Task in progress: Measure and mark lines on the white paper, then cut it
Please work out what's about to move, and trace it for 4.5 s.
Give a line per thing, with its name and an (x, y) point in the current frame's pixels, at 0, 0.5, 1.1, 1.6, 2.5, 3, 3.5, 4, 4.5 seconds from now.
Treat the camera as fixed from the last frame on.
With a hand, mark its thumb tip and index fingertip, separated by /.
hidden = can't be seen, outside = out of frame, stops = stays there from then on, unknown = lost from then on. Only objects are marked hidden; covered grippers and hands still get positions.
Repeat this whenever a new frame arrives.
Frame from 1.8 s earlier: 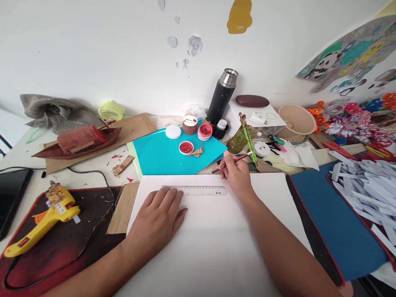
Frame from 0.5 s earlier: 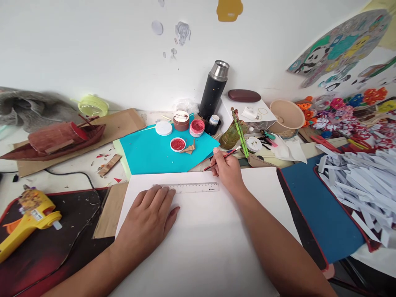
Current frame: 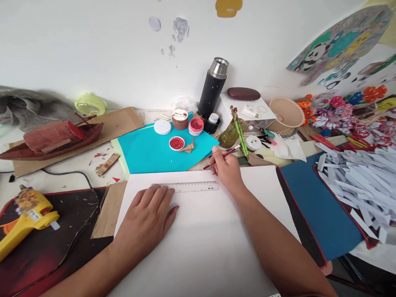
red pencil: (222, 157) (221, 157) (222, 157) (223, 158) (207, 166) (206, 167) (206, 167) (206, 166) (212, 163)
right hand: (212, 145)/(211, 164) (213, 145)/(212, 164) (213, 145)/(212, 164) (216, 144)/(212, 164) (197, 158)/(195, 171) (195, 159)/(194, 173) (194, 160)/(194, 173) (196, 159)/(195, 172) (205, 153)/(200, 167)

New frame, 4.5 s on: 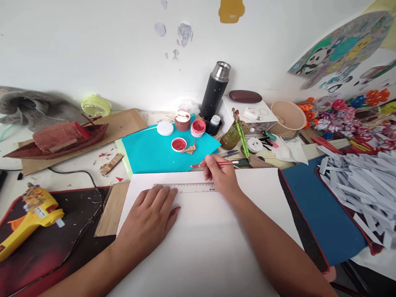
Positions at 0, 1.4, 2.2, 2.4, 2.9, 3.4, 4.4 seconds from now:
red pencil: (214, 164) (218, 164) (221, 161) (202, 167) (173, 170) stops
clear plastic ruler: (186, 188) (178, 202) (173, 205) (172, 205) (168, 205) stops
left hand: (176, 205)/(177, 189) (162, 220)/(165, 205) (155, 220)/(162, 205) stops
right hand: (207, 154)/(201, 168) (213, 152)/(206, 165) (217, 146)/(210, 162) (196, 154)/(192, 169) (162, 159)/(164, 172) stops

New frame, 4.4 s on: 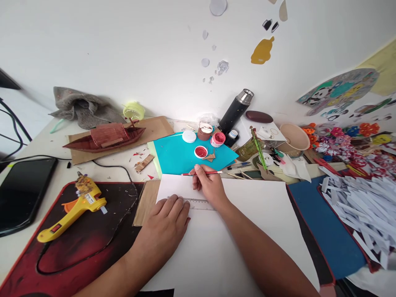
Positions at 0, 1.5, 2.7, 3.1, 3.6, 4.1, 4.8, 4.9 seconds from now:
red pencil: (202, 173) (224, 181) (223, 182) (223, 183) (227, 182) (224, 184) (237, 180) (243, 185)
clear plastic ruler: (195, 204) (197, 207) (195, 207) (196, 208) (199, 215) (198, 219) stops
left hand: (186, 214)/(188, 204) (187, 220)/(190, 207) (171, 200)/(177, 189) (169, 214)/(177, 201) (164, 216)/(175, 211) (165, 217)/(176, 209) (173, 220)/(177, 208) (173, 220)/(176, 207)
right hand: (195, 163)/(191, 176) (220, 170)/(212, 182) (220, 171)/(211, 183) (221, 172)/(211, 184) (226, 171)/(217, 183) (222, 172)/(214, 185) (237, 168)/(226, 179) (241, 174)/(230, 184)

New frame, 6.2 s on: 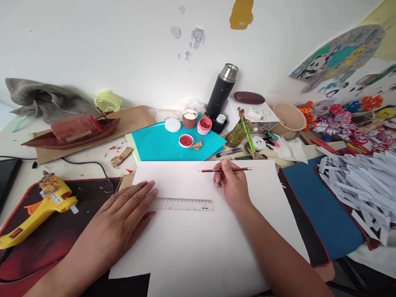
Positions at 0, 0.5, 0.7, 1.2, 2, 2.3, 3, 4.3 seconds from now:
red pencil: (225, 170) (225, 169) (223, 168) (229, 161) (229, 162) (229, 162) (229, 162) (226, 163)
left hand: (150, 213)/(161, 191) (173, 230)/(182, 212) (177, 231)/(185, 213) (182, 229)/(188, 209) (185, 230)/(189, 207) (181, 228)/(183, 207) (178, 229)/(178, 206) (174, 232)/(173, 206)
right hand: (224, 158)/(214, 171) (223, 156)/(214, 170) (221, 156)/(212, 169) (227, 147)/(218, 161) (227, 149)/(218, 162) (227, 149)/(217, 162) (227, 150)/(218, 162) (222, 152)/(216, 163)

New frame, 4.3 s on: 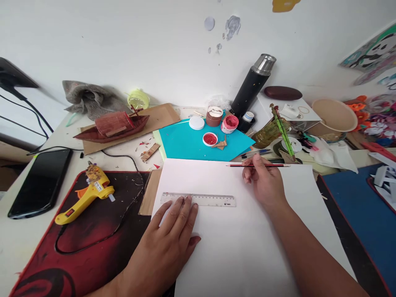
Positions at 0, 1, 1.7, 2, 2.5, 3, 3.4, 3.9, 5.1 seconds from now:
red pencil: (258, 166) (257, 170) (255, 170) (254, 170) (254, 170) stops
right hand: (255, 153)/(244, 165) (255, 157)/(243, 169) (250, 158)/(241, 172) (250, 159)/(241, 171) (249, 158)/(239, 171) stops

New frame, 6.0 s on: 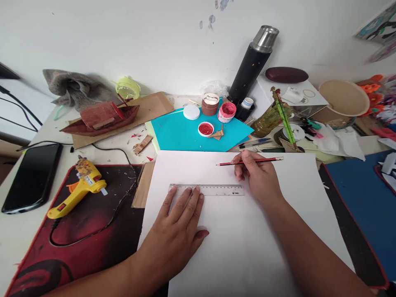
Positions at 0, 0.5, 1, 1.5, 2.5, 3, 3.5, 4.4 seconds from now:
right hand: (242, 148)/(233, 164) (239, 149)/(232, 164) (238, 150)/(230, 165) stops

